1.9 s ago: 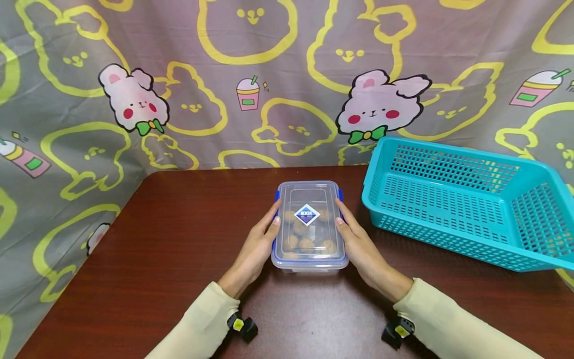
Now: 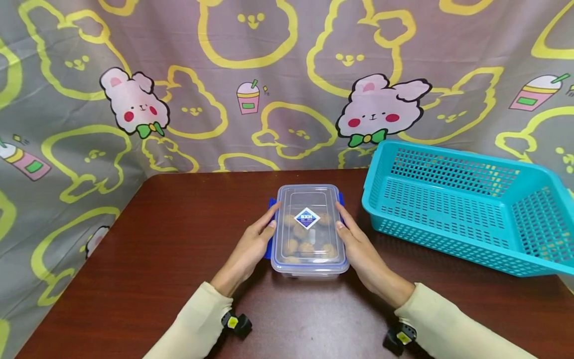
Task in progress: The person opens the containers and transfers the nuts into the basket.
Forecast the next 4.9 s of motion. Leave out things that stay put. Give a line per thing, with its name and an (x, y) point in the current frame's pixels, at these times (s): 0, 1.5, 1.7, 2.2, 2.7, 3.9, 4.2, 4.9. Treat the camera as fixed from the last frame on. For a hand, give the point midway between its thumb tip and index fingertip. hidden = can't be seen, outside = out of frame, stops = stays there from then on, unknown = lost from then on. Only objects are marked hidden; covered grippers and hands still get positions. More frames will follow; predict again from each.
left hand: (278, 212) (281, 214) (281, 213) (281, 213) (280, 214) (278, 223) stops

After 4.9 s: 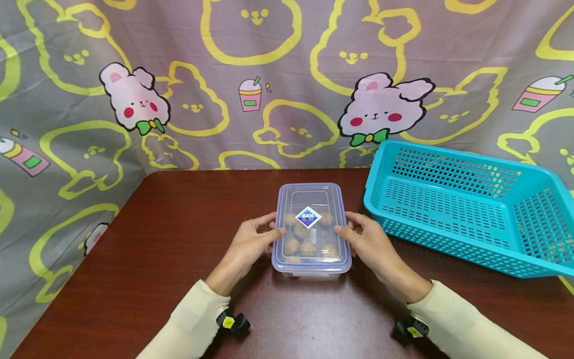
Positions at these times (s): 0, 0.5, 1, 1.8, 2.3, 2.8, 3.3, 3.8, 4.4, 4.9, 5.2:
clear plastic lid with blue seal: (310, 226) (311, 226) (311, 222) (311, 206) (312, 196) (314, 186) (314, 196) (310, 205) (308, 213) (301, 219) (291, 222)
left hand: (282, 223) (282, 223) (282, 219) (277, 204) (277, 202) (271, 195) (271, 192) (267, 197) (265, 200) (262, 207) (253, 208)
right hand: (338, 220) (339, 220) (342, 217) (344, 204) (348, 195) (348, 194) (348, 193) (351, 198) (347, 203) (340, 201) (327, 203)

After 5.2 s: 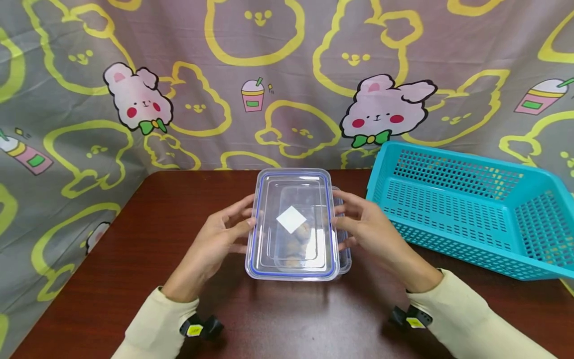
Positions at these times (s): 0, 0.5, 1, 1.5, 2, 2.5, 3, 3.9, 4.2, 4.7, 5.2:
clear plastic lid with blue seal: (293, 222) (265, 219) (236, 213) (218, 215) (215, 220) (215, 226) stops
left hand: (255, 208) (231, 204) (203, 199) (189, 206) (187, 212) (189, 218) (189, 222) (204, 208) (229, 206) (260, 215) (276, 225)
right hand: (329, 203) (300, 202) (271, 196) (251, 198) (244, 207) (242, 219) (240, 219) (253, 198) (268, 196) (294, 210) (308, 224)

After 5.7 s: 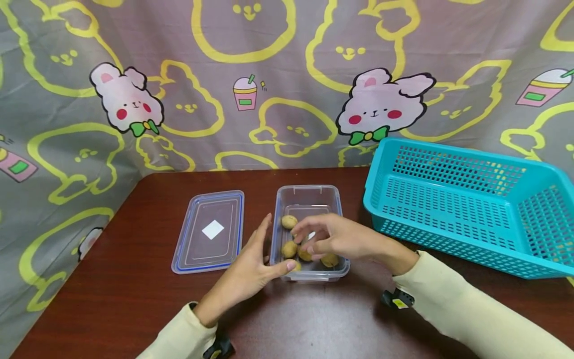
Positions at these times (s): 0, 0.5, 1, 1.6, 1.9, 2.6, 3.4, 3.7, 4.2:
walnut: (293, 266) (293, 266) (293, 266) (293, 266) (293, 266) (285, 263) (286, 260) (290, 254) (312, 231)
right hand: (300, 243) (293, 256) (289, 262) (288, 261) (288, 260) (285, 261) (285, 261) (289, 255) (311, 230)

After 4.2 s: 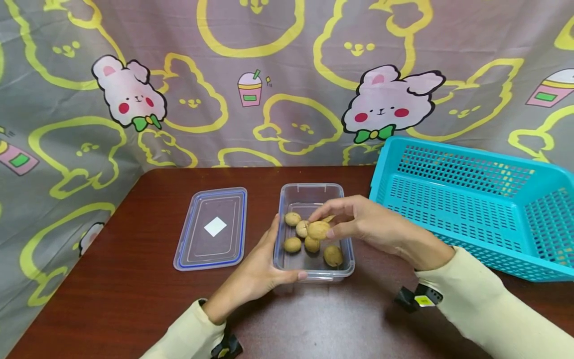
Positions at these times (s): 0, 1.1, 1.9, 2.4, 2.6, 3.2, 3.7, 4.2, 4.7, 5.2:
walnut: (318, 230) (400, 165) (397, 187) (398, 197) stops
right hand: (317, 230) (400, 162) (396, 187) (398, 196) (396, 196) (398, 191) (396, 170) (362, 192) (331, 215) (307, 234)

